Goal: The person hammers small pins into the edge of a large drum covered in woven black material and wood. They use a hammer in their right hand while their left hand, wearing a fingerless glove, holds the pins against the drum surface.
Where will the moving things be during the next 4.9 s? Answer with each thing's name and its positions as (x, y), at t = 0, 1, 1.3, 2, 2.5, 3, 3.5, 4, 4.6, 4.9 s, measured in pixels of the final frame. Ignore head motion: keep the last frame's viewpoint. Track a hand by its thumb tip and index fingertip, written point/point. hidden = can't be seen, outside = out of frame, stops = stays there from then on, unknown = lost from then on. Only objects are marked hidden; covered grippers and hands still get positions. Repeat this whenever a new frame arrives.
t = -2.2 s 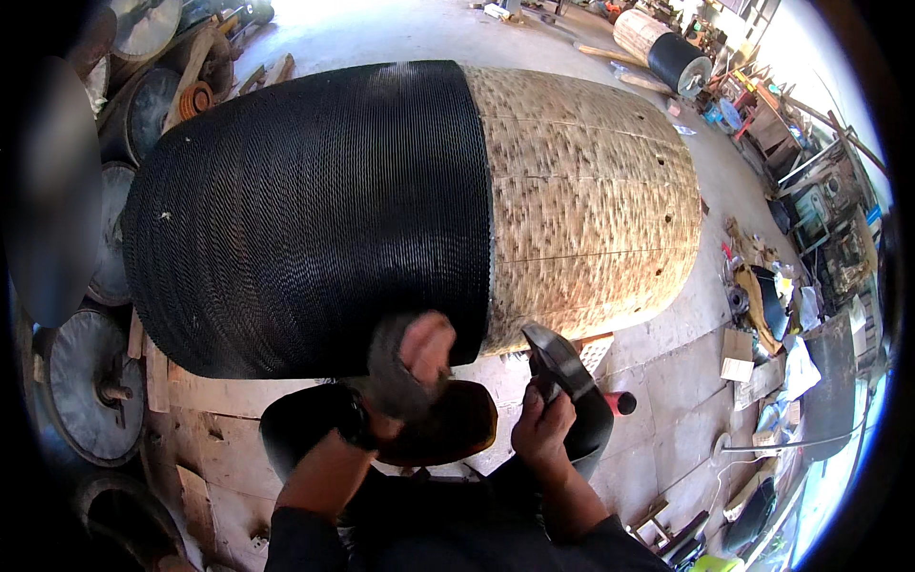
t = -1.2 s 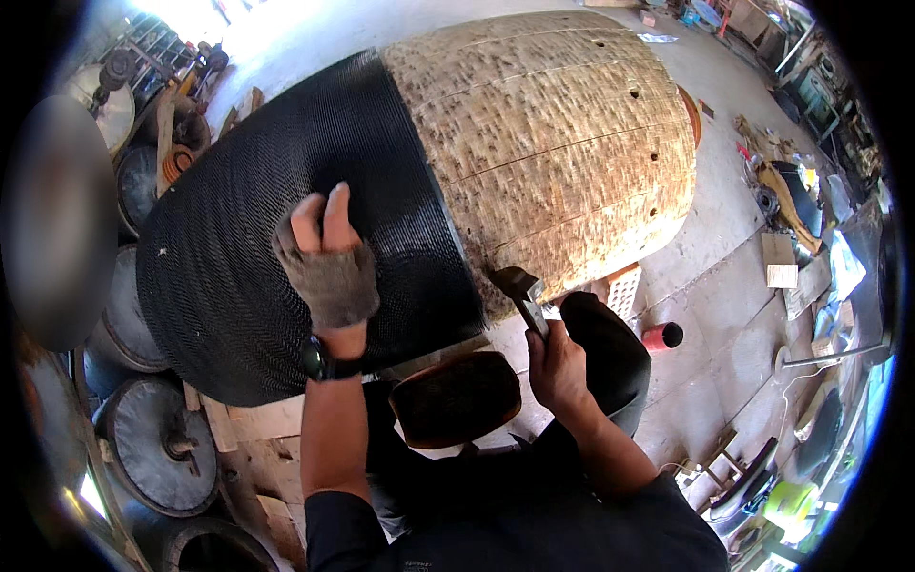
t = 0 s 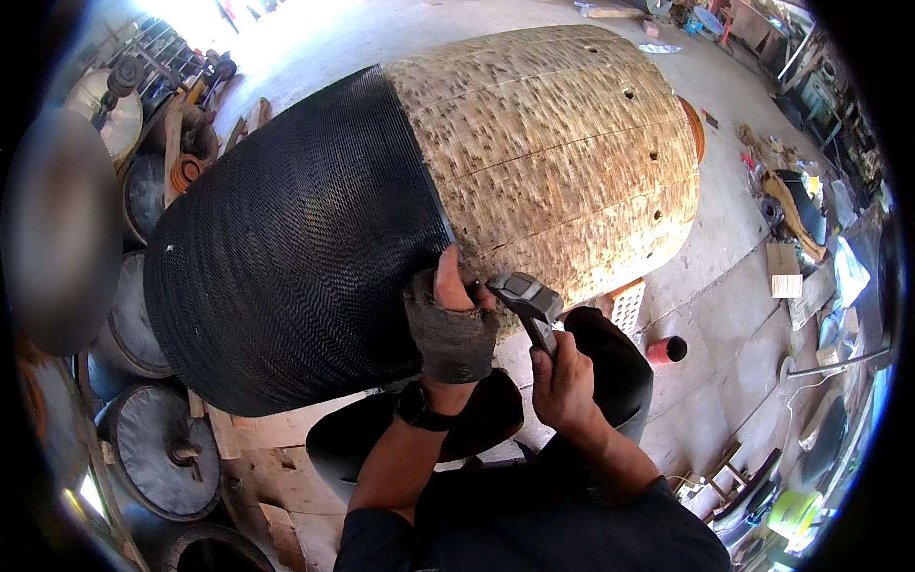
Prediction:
steel-headed hammer: (530, 307) (641, 348) (568, 315) (607, 327) (582, 321) (540, 303) (602, 334) (565, 299) (531, 330) (535, 331)
left hand: (477, 296)/(448, 245) (492, 432)/(493, 419) (492, 430)/(494, 417) (471, 380)/(476, 363) (386, 270)/(389, 244) (385, 270)/(386, 244) (382, 261)/(386, 233) (379, 260)/(383, 231) (474, 334)/(469, 311) (480, 333)/(480, 305)
right hand: (530, 345)/(540, 338) (570, 359)/(559, 350) (553, 357)/(549, 356) (556, 359)/(551, 359) (550, 350)/(550, 348) (538, 351)/(549, 348) (542, 350)/(552, 345) (546, 353)/(553, 342) (532, 373)/(546, 366) (537, 375)/(548, 369)

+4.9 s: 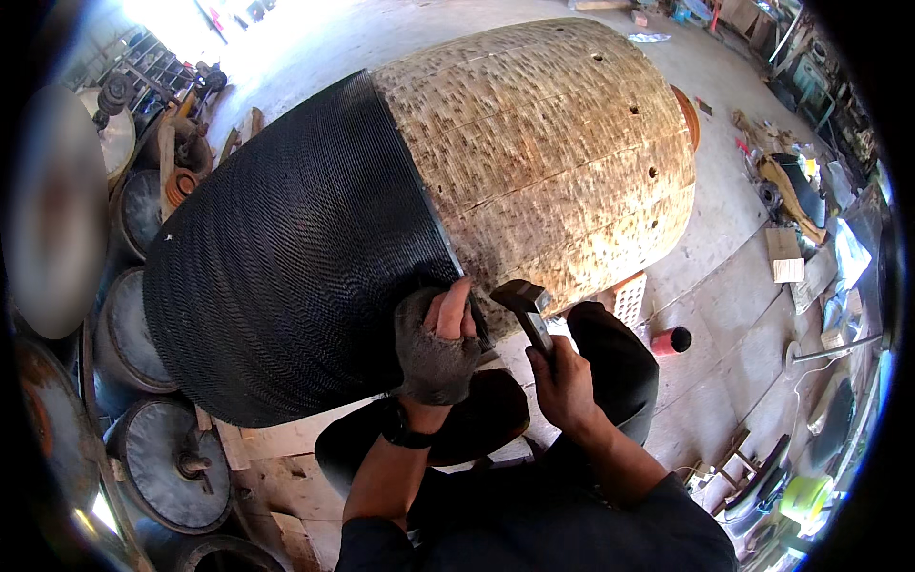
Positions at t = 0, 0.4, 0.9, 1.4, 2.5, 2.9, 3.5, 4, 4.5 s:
steel-headed hammer: (526, 309) (525, 312) (552, 321) (525, 308) (606, 346) (525, 304) (611, 352) (534, 296) (581, 324)
left hand: (465, 310)/(463, 278) (482, 304)/(460, 259) (488, 330)/(454, 288) (514, 424)/(508, 412) (384, 262)/(379, 242) (375, 255)/(368, 223) (379, 250)/(375, 230) (375, 252)/(374, 229) (372, 245)/(370, 221)
right hand: (531, 355)/(542, 349) (527, 354)/(538, 342) (548, 355)/(551, 347) (538, 350)/(542, 346) (560, 360)/(555, 355) (538, 344)/(549, 345) (554, 360)/(556, 353) (540, 343)/(550, 333) (548, 345)/(550, 338)

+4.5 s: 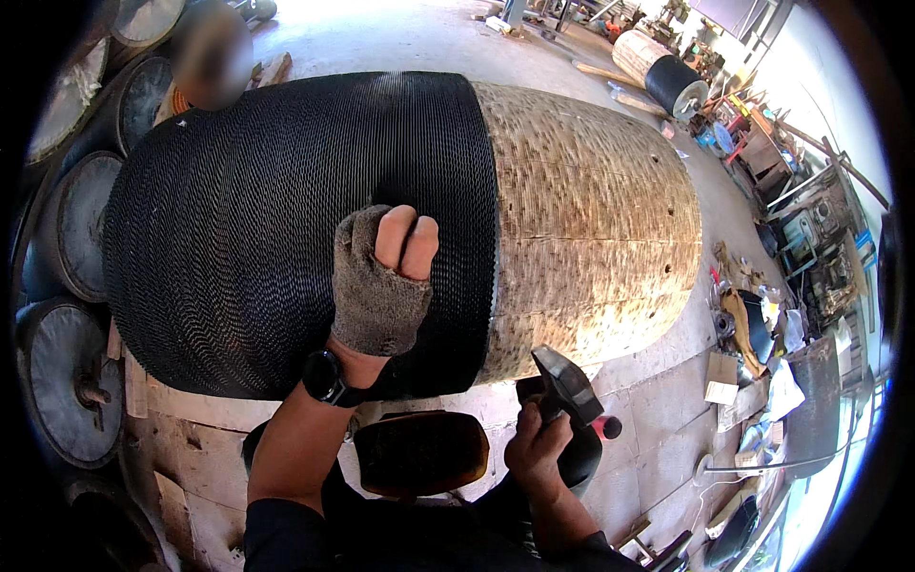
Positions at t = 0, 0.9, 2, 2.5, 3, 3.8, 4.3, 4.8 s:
steel-headed hammer: (563, 389) (510, 389) (516, 392) (503, 393) (552, 425) (566, 439) (509, 391) (541, 412)
left hand: (411, 245)/(432, 221) (470, 362)/(478, 348) (479, 386)/(491, 348) (469, 463)/(474, 442) (464, 478)/(464, 470) (452, 431)/(460, 416) (418, 339)/(433, 323) (417, 334)/(437, 319)
right hand: (526, 400)/(529, 393) (507, 428)/(514, 424) (511, 432)/(520, 427) (503, 435)/(512, 428) (532, 452)/(526, 452) (523, 450)/(531, 432) (515, 431)/(522, 432) (513, 440)/(523, 434)

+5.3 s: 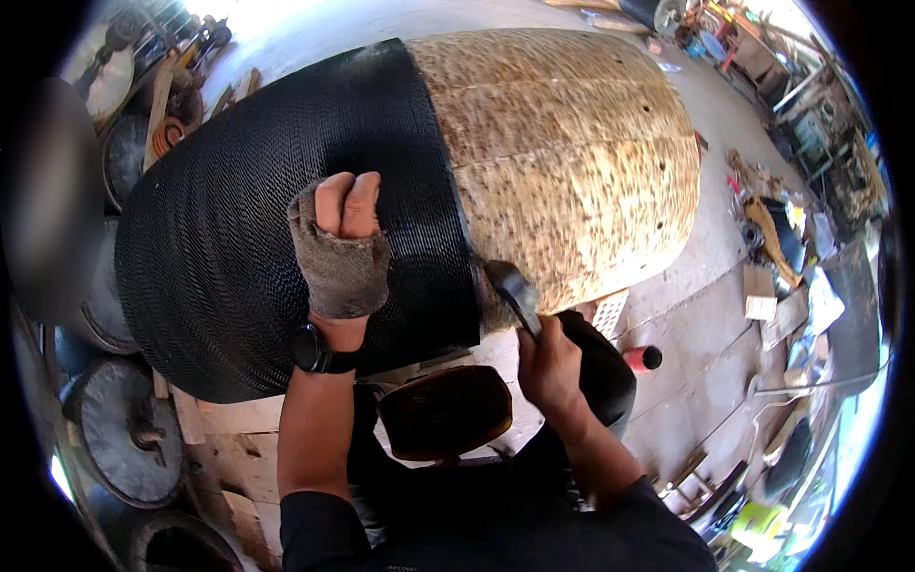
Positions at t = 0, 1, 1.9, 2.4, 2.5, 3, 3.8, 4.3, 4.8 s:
steel-headed hammer: (515, 295) (522, 324) (521, 326) (585, 364) (519, 325) (550, 346) (610, 384) (535, 326) (564, 337)
left hand: (363, 200)/(374, 172) (479, 326)/(484, 284) (491, 328)/(476, 284) (495, 421)/(493, 404) (497, 422)/(493, 407) (492, 408)/(488, 395) (420, 251)/(436, 220) (420, 249)/(433, 229) (425, 242)/(431, 225)
right hand: (526, 340)/(534, 333) (527, 366)/(537, 363) (527, 370)/(540, 360) (545, 372)/(549, 371) (533, 363)/(540, 364) (536, 379)/(540, 376) (552, 378)/(550, 377) (538, 370)/(546, 372) (539, 371)/(550, 370)

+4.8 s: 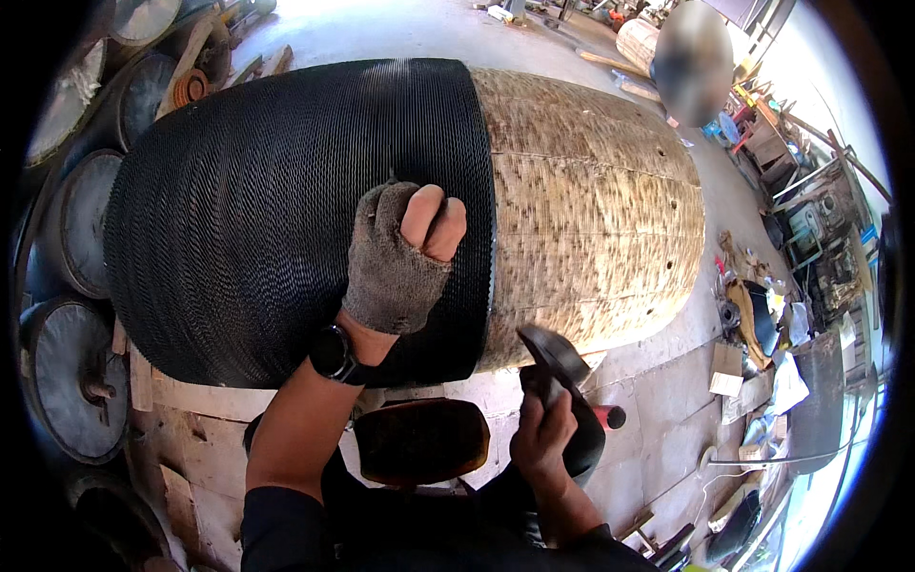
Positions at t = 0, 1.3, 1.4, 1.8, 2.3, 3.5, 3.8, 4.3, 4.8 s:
steel-headed hammer: (552, 362) (516, 375) (514, 375) (507, 367) (550, 406) (518, 364) (549, 385) (516, 382) (562, 420)
left hand: (442, 226)/(458, 204) (483, 362)/(496, 338) (484, 363)/(496, 337) (488, 361)/(493, 315) (483, 395)/(486, 360) (482, 479)/(486, 467) (453, 391)/(461, 383) (409, 317)/(435, 299) (409, 302)/(423, 278)
right hand: (521, 393)/(532, 393) (509, 418)/(520, 411) (508, 418)/(519, 410) (504, 414)/(518, 401) (524, 427)/(541, 411) (512, 400)/(517, 397) (526, 411)/(531, 407) (512, 419)/(519, 419) (530, 425)/(528, 420)

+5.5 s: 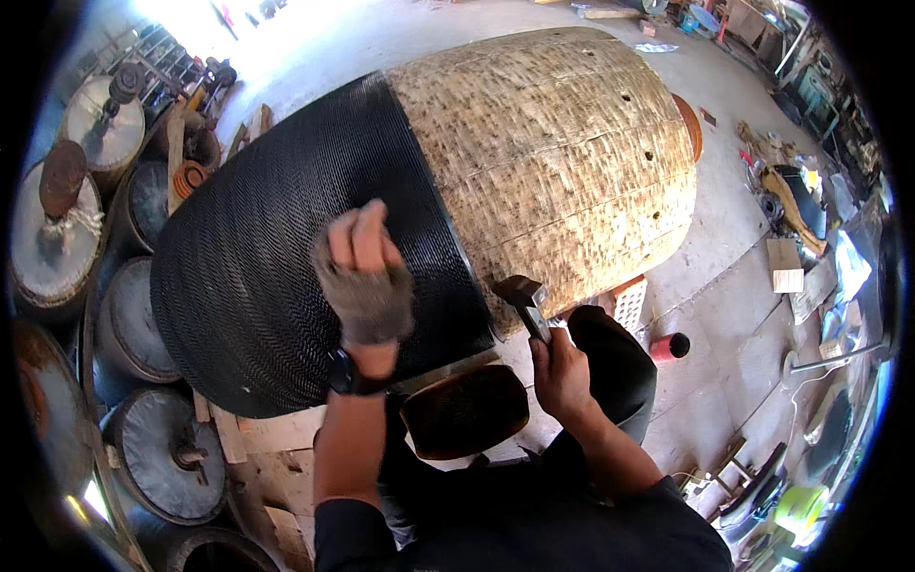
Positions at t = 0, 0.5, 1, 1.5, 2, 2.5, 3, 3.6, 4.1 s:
steel-headed hammer: (526, 303) (526, 309) (522, 300) (553, 324) (529, 318) (641, 353) (606, 333) (581, 334) (598, 334)
left hand: (382, 229)/(382, 204) (471, 305)/(474, 264) (484, 298)/(468, 249) (492, 356)/(469, 312) (516, 417)/(518, 400) (516, 426)/(518, 413) (456, 330)/(447, 317) (406, 231)/(399, 212) (407, 228)/(404, 207)
right hand: (537, 343)/(544, 341) (534, 351)/(545, 348) (535, 345)/(544, 341) (538, 354)/(548, 340) (538, 359)/(540, 357) (597, 372)/(572, 360) (557, 358)/(563, 354) (562, 366)/(555, 365) (556, 347)/(556, 347)

